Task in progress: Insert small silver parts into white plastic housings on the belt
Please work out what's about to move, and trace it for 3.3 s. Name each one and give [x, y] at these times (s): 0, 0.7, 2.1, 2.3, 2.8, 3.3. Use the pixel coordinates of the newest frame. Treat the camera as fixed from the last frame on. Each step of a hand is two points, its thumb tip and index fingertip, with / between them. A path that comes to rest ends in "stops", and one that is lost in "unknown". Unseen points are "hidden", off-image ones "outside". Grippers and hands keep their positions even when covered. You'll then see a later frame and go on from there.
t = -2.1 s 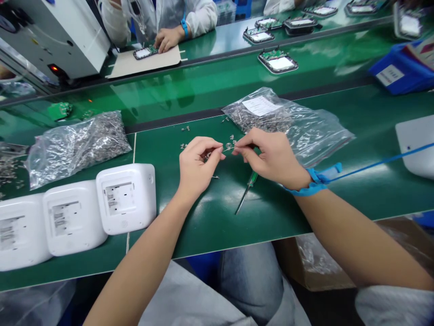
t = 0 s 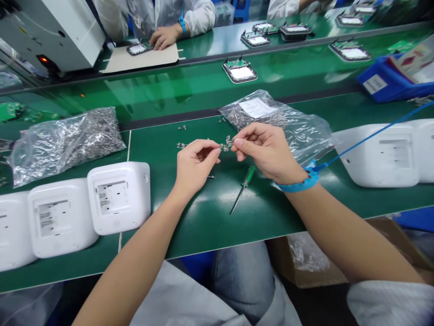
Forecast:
small silver metal part: [231, 142] [222, 152] [225, 148] stops
left hand: [222, 150]/[219, 149] [227, 152]/[218, 155] [227, 156]/[222, 141] [225, 153]/[223, 154] [222, 154]/[222, 162] [217, 152]/[215, 162]
right hand: [232, 142]/[237, 142] [227, 158]/[223, 151] [226, 148]/[228, 146] [228, 148]/[230, 148] [229, 146]/[234, 146] [229, 151]/[226, 147]

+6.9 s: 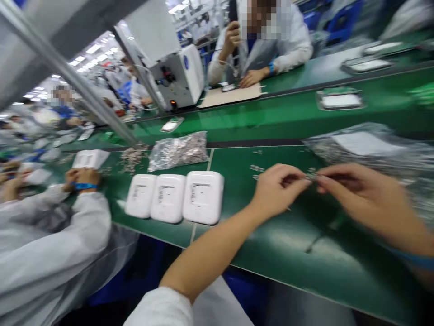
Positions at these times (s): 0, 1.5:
right hand: [314, 178]/[317, 175] [324, 179]/[314, 178]

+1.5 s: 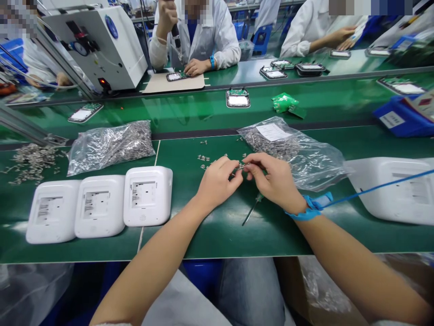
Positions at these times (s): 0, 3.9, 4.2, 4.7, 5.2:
left hand: [237, 169]/[240, 171] [218, 153]/[222, 148] [216, 156]/[224, 150] [203, 153]/[205, 134] [215, 169]/[213, 169]
right hand: [250, 164]/[243, 164] [238, 164]/[237, 163] [246, 163]/[245, 163] [247, 163]/[246, 162] [234, 172]/[232, 170]

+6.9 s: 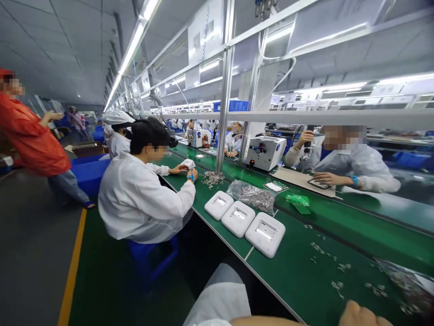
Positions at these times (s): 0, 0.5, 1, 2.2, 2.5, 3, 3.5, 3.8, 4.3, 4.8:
green-handled screwdriver: hidden [350, 246] [330, 218] [311, 227] stops
white plastic housing: outside outside outside outside outside [376, 325] outside [371, 322] outside [363, 322]

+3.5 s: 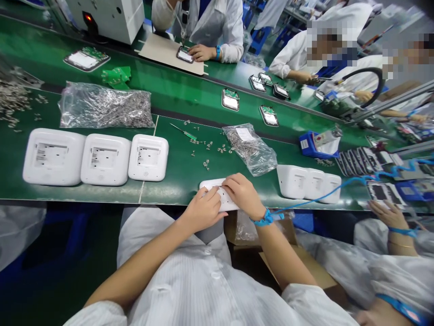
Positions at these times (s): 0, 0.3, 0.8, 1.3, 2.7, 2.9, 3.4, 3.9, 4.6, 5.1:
white plastic housing: [220, 195] [218, 194] [222, 198] [216, 199] [217, 197] [216, 197] [186, 190] [180, 172] [145, 168] [145, 168]
white plastic housing: [292, 181] [292, 181] [292, 181] [292, 181] [292, 181] [292, 181] [292, 181] [292, 181] [289, 179] [271, 184]
left hand: [226, 214]/[218, 203] [226, 213]/[219, 203] [219, 225]/[218, 208] [202, 214]/[212, 208] [210, 218]/[214, 208] [211, 217]/[214, 207] [196, 217]/[193, 200] [194, 194]/[185, 181] [182, 180]/[187, 173] [201, 171]/[204, 172]
right hand: [224, 185]/[222, 188] [224, 190]/[220, 193] [249, 187]/[247, 185] [246, 184]/[246, 184] [253, 193]/[249, 192] [246, 194]/[244, 191] [248, 194]/[245, 192] [247, 194]/[245, 191] [263, 185]/[275, 180] [252, 186]/[262, 181]

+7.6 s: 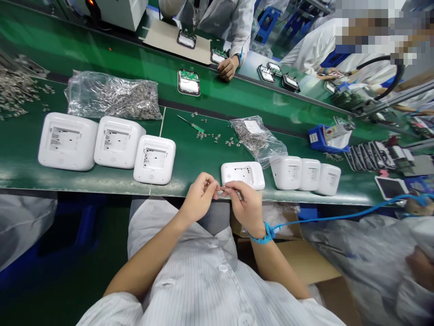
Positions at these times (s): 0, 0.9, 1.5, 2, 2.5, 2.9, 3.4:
white plastic housing: [243, 176] [243, 176] [241, 177] [240, 176] [240, 177] [211, 171] [203, 165]
white plastic housing: [287, 172] [287, 172] [287, 172] [287, 172] [287, 172] [289, 172] [263, 180]
small silver metal part: [220, 189] [242, 188] hidden hidden hidden hidden hidden
left hand: [216, 183]/[215, 186] [239, 199]/[238, 201] [246, 194]/[235, 184] [245, 194]/[235, 184] [244, 196]/[233, 182] [226, 193]/[207, 181] [232, 177]/[237, 161]
right hand: [229, 189]/[223, 186] [245, 186]/[241, 186] [244, 166]/[243, 168] [246, 170]/[243, 173] [263, 173]/[262, 175] [272, 176]/[286, 173] [252, 181]/[255, 175]

